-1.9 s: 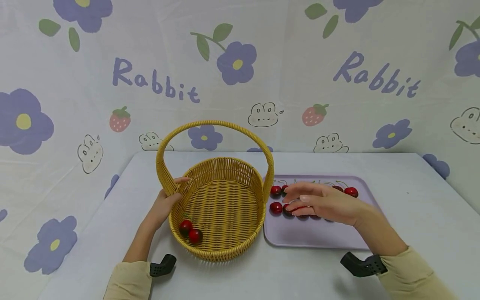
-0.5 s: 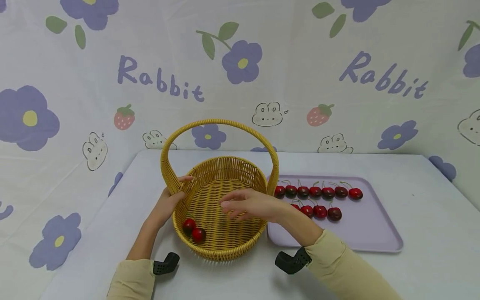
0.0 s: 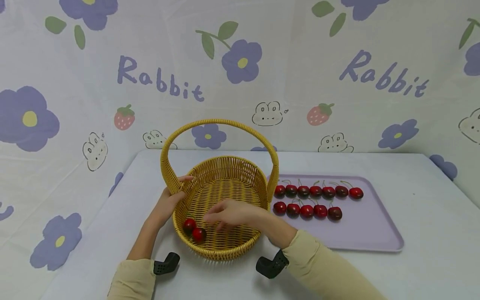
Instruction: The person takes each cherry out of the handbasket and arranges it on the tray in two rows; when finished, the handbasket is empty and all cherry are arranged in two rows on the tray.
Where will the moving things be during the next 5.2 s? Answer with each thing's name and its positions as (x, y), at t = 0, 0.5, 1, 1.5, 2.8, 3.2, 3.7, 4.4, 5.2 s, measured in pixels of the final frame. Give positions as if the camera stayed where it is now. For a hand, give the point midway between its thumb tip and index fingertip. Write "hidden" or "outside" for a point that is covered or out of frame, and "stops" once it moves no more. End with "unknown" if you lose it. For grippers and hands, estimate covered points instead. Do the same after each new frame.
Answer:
red cherry: (199, 235) (199, 239) (206, 229) (225, 213) (309, 217) (337, 214) (352, 214) stops
right hand: (213, 213) (205, 228) (211, 222) (228, 205) (308, 209) (333, 206) (345, 206) (342, 205) (349, 194)

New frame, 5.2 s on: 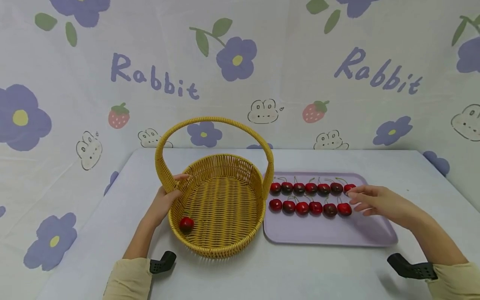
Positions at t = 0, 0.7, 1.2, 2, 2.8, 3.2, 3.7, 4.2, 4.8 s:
red cherry: (186, 224) (186, 224) (186, 224) (186, 224) (186, 224) (186, 226) (187, 229) (198, 219) (216, 209)
right hand: (344, 191) (300, 187) (261, 192) (220, 198) (201, 206) (193, 212) (191, 223) (202, 213) (220, 201)

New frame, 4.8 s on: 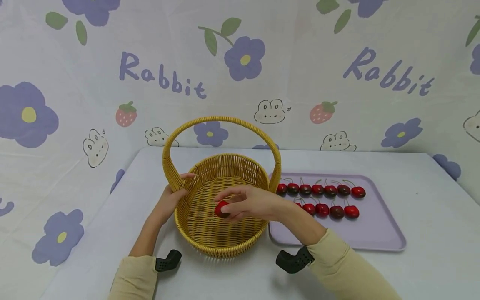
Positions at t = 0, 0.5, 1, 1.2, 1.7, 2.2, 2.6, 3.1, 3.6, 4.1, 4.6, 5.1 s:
red cherry: (222, 209) (241, 210) (258, 208) (269, 211) (296, 217) (329, 217) (354, 214) (370, 214) stops
right hand: (227, 201) (243, 206) (259, 202) (267, 203) (294, 209) (327, 209) (348, 206) (363, 205) (361, 207) (360, 207) stops

